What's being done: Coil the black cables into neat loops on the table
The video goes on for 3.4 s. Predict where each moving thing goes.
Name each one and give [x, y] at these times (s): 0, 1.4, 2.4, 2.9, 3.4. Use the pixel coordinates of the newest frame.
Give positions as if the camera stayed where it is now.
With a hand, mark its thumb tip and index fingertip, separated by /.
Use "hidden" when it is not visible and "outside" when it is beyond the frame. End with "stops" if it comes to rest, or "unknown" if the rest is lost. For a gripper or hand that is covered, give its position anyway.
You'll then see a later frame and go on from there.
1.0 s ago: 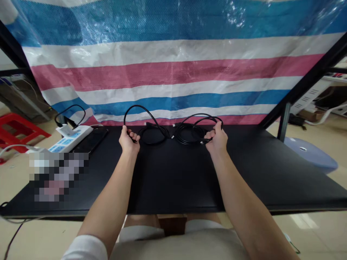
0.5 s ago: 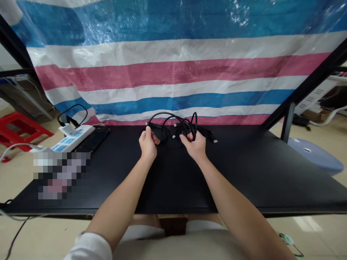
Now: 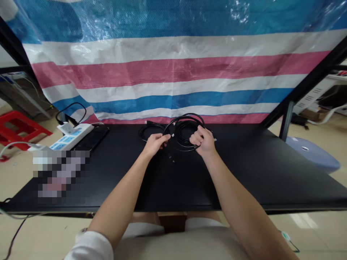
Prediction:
black cable: [187, 131] [145, 131] [160, 130] stops
black cable: hidden [190, 133] [192, 131] [191, 128] [179, 125]
left hand: [172, 135]/[165, 141] [153, 138]/[142, 128] [157, 143]/[165, 140] [171, 139]/[165, 126] [144, 119]/[146, 132]
right hand: [196, 124]/[203, 137] [160, 131]/[163, 131] [206, 129]/[205, 132] [208, 124]/[205, 122] [213, 127]/[210, 125]

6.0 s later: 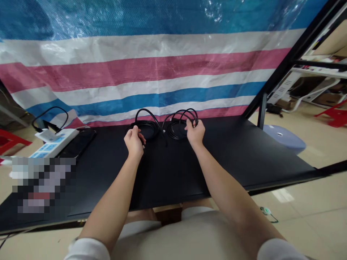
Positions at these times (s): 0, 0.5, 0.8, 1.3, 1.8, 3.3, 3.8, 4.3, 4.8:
black cable: [171, 121] [179, 118] [176, 118] [163, 119] [144, 126] [137, 130] [143, 130] stops
black cable: [179, 129] [179, 129] [179, 129] [179, 129] [179, 129] [172, 131] [181, 130] [179, 126] [176, 129]
left hand: [137, 123]/[139, 132] [142, 124]/[142, 133] [146, 125]/[146, 132] [153, 127]/[150, 133] [135, 128]/[133, 126] [150, 142]/[153, 137] [154, 138]/[152, 132] [160, 138]/[154, 126] [147, 128]/[146, 135]
right hand: [186, 118]/[191, 124] [172, 124]/[185, 126] [181, 117]/[187, 125] [173, 119]/[177, 132] [157, 130]/[159, 124] [174, 125]/[171, 126] [192, 130]/[194, 130] [194, 119]/[191, 120] [223, 120]/[210, 120]

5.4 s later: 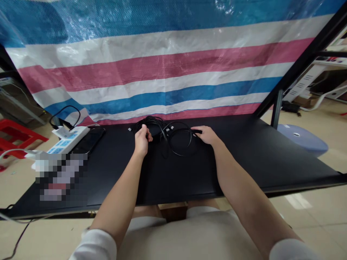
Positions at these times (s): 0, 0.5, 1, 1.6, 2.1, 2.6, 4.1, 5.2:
black cable: [176, 137] [173, 118] [172, 123] [168, 122] [180, 118] [184, 120] [146, 124] [156, 132]
left hand: [144, 119]/[147, 134] [118, 122]/[125, 128] [103, 131]/[108, 135] [125, 121]/[127, 126] [135, 124]/[137, 130] [143, 125]/[142, 134] [138, 125]/[132, 123] [141, 134]/[143, 133]
right hand: [193, 134]/[189, 129] [214, 121]/[216, 122] [235, 122]/[230, 125] [194, 126]/[205, 122] [201, 113]/[210, 120] [207, 108]/[205, 121] [159, 124]/[161, 127] [156, 148]/[160, 143]

